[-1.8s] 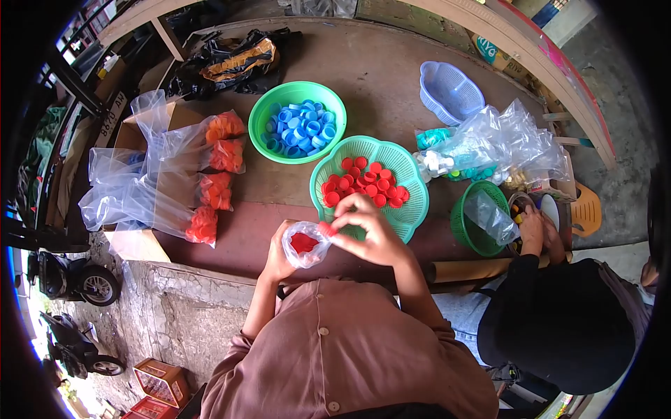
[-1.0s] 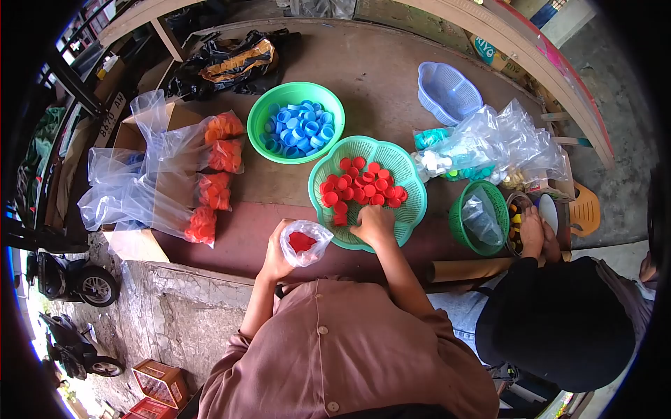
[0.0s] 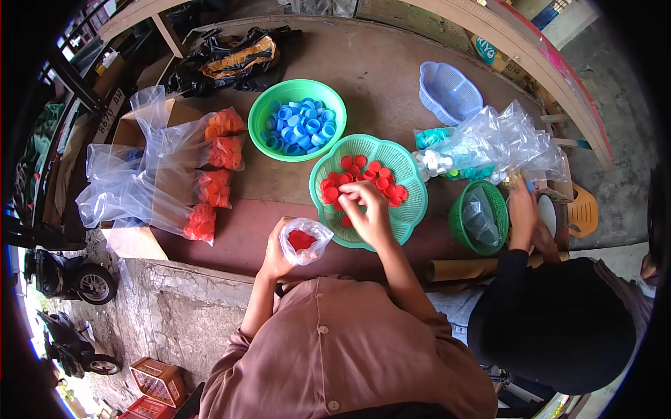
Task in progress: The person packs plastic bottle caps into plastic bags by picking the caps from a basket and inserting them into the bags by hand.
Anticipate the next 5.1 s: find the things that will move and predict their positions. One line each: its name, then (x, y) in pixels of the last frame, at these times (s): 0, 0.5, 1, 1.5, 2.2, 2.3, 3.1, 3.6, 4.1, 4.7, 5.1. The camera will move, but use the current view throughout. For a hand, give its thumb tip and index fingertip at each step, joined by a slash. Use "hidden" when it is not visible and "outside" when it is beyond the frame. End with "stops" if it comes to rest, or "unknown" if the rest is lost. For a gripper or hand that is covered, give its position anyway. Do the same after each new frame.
clear plastic bag of red caps: (304, 241) (305, 242) (307, 246) (311, 274) (307, 336) (309, 343) (286, 330) (280, 360) (269, 363) (256, 338) (217, 303)
red bottle cap: (347, 221) (347, 204) hidden hidden hidden hidden hidden hidden hidden hidden hidden
left hand: (319, 253)/(305, 227) (319, 254)/(307, 229) (319, 255)/(307, 230) (324, 278)/(322, 254) (306, 325)/(307, 308) (309, 331)/(311, 313) (281, 326)/(276, 307) (285, 341)/(280, 326) (283, 349)/(275, 330) (272, 342)/(265, 330) (230, 302)/(238, 296)
right hand: (342, 199)/(345, 190) (342, 215)/(352, 197) (332, 225)/(330, 215) (321, 264)/(328, 257) (383, 283)/(401, 273) (385, 289)/(404, 278) (395, 302)/(395, 300) (352, 318)/(352, 319) (300, 319)/(297, 317) (312, 315)/(300, 271) (375, 249)/(381, 228)

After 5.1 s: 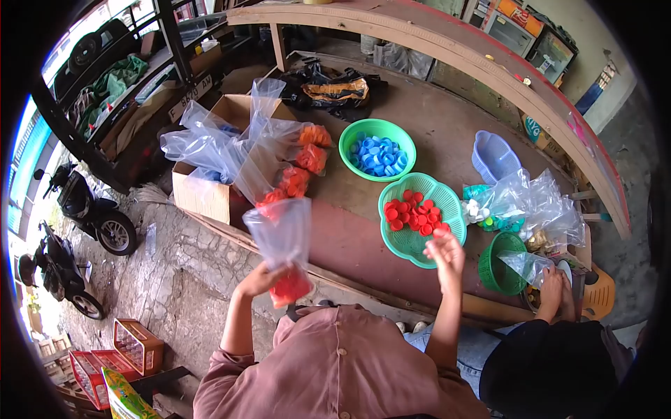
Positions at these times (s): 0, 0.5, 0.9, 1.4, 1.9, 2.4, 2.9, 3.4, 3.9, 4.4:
clear plastic bag of red caps: (283, 257) (301, 178) (294, 174) (294, 169) (288, 174) (285, 169) (291, 171) stops
left hand: (289, 266)/(295, 266) (296, 168)/(309, 172) (289, 161)/(291, 159) (283, 151)/(256, 149) (306, 187)/(292, 159) (326, 203)/(328, 176) (347, 227)/(344, 202) (387, 237)/(383, 206) (387, 248)/(383, 211) (377, 239)/(376, 212)
right hand: (429, 244)/(435, 230) (417, 267)/(422, 253) (424, 248)/(430, 236) (429, 246)/(435, 234) (427, 247)/(432, 236) (426, 243)/(431, 231) (438, 240)/(443, 232) (466, 227)/(472, 220) (504, 213)/(512, 207) (527, 208)/(536, 203)

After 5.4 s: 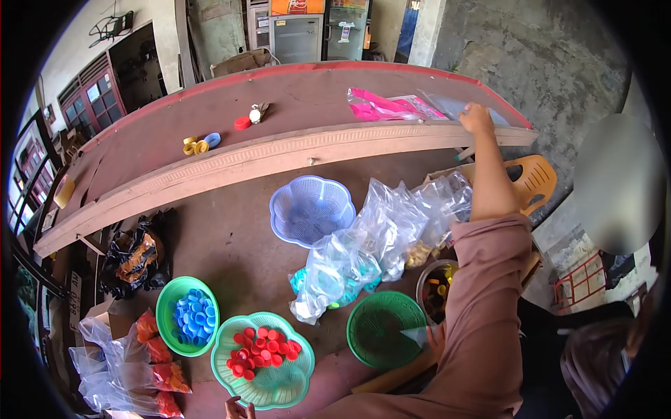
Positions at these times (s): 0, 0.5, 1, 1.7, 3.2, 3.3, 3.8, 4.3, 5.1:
stack of empty clear plastic bags: (461, 109) (465, 108) (469, 111) (469, 87) outside outside (204, 403) stops
clear plastic bag: hidden hidden hidden hidden hidden hidden hidden (207, 413) outside
left hand: (249, 405)/(239, 400) (255, 398)/(249, 391) (259, 401)/(254, 393) (259, 399)/(253, 391) outside outside/(208, 417) (205, 405)/(198, 396) outside/(222, 418) (229, 418)/(234, 415)
right hand: (458, 114)/(466, 107) (453, 108)/(455, 104) (453, 113)/(461, 106) (468, 93)/(472, 93) outside outside outside outside (244, 415)/(241, 410)

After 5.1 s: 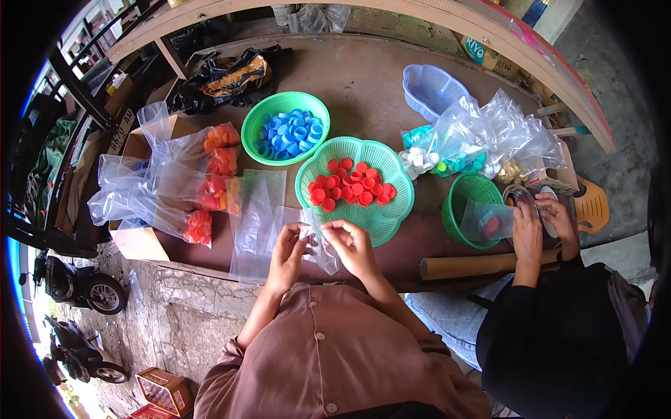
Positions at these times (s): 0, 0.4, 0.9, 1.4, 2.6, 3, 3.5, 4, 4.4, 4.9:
clear plastic bag: (313, 240) (327, 248) (331, 247) (307, 237) (310, 250) (315, 247) (316, 251) (295, 236) (298, 226) (307, 229)
left hand: (301, 235)/(308, 234) (311, 244)/(324, 241) (307, 235)/(328, 233) (279, 217)/(292, 217) (287, 235)/(303, 237) (289, 234)/(302, 229) (300, 245)/(296, 230) (285, 230)/(275, 220) (314, 243)/(300, 226) (323, 255)/(313, 234)
right hand: (325, 233)/(324, 227) (340, 222)/(333, 210) (348, 213)/(337, 204) (323, 224)/(315, 217) (324, 224)/(311, 220) (328, 221)/(317, 213) (328, 221)/(324, 205) (315, 248)/(311, 237) (316, 235)/(307, 216) (317, 237)/(316, 229)

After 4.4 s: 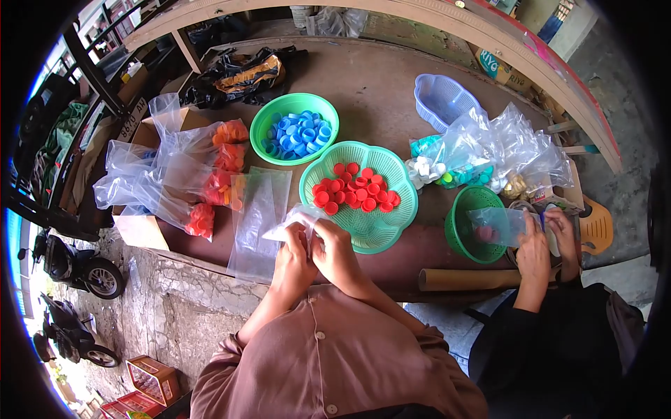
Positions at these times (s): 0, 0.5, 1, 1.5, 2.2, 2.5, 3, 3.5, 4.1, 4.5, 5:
clear plastic bag: (298, 226) (307, 230) (309, 268) (313, 266) (319, 266) (318, 270) (314, 265) (293, 248) (302, 239) (315, 238) (316, 240)
red bottle cap: hidden hidden hidden hidden hidden hidden hidden hidden (384, 221) (385, 223) (370, 215)
left hand: (313, 244)/(300, 226) (321, 257)/(312, 235) (311, 284)/(321, 242) (317, 283)/(335, 234) (321, 286)/(341, 233) (318, 294)/(343, 237) (314, 287)/(326, 237) (300, 271)/(290, 223) (306, 262)/(297, 213) (313, 256)/(312, 211) (315, 259)/(313, 215)
right hand: (315, 237)/(308, 217) (316, 239)/(316, 231) (313, 274)/(312, 267) (315, 266)/(314, 262) (321, 273)/(318, 269) (316, 281)/(308, 271) (318, 278)/(317, 264) (369, 237)/(379, 225) (384, 226)/(389, 217) (386, 226)/(389, 221) (372, 224)/(376, 218)

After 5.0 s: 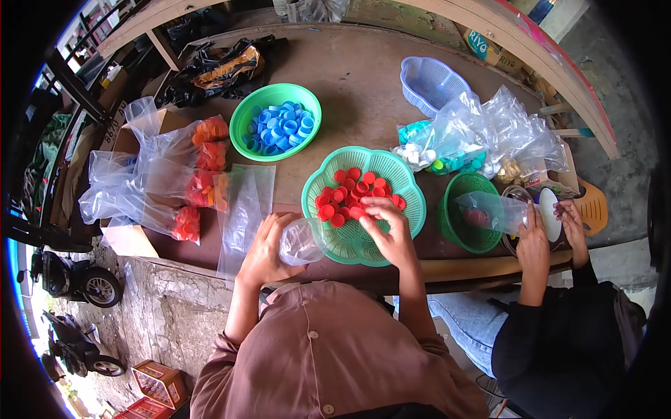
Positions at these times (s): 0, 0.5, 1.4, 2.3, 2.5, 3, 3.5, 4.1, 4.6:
clear plastic bag: (302, 242) (269, 241) (305, 251) (312, 224) (306, 235) (305, 244) (291, 235) (314, 218) (316, 228)
red bottle cap: (358, 212) (368, 203) (297, 252) (291, 238) (289, 258) (292, 249) (285, 244) hidden hidden
red bottle cap: hidden hidden hidden hidden hidden hidden hidden (362, 218) (331, 220)
left hand: (303, 261)/(296, 216) (284, 259)/(257, 215) (316, 272)/(299, 227) (266, 232)/(256, 209) (257, 231)/(255, 212) (306, 267)/(290, 216) (300, 253)/(275, 208) (320, 246)/(301, 189) (318, 251)/(303, 190)
right hand: (360, 221)/(363, 214) (367, 212)/(369, 202) (311, 250)/(306, 238) (353, 235)/(342, 205) (349, 245)/(333, 220) (298, 254)/(300, 229) (336, 215)/(337, 206) (361, 219)/(364, 217) (332, 231)/(337, 212)

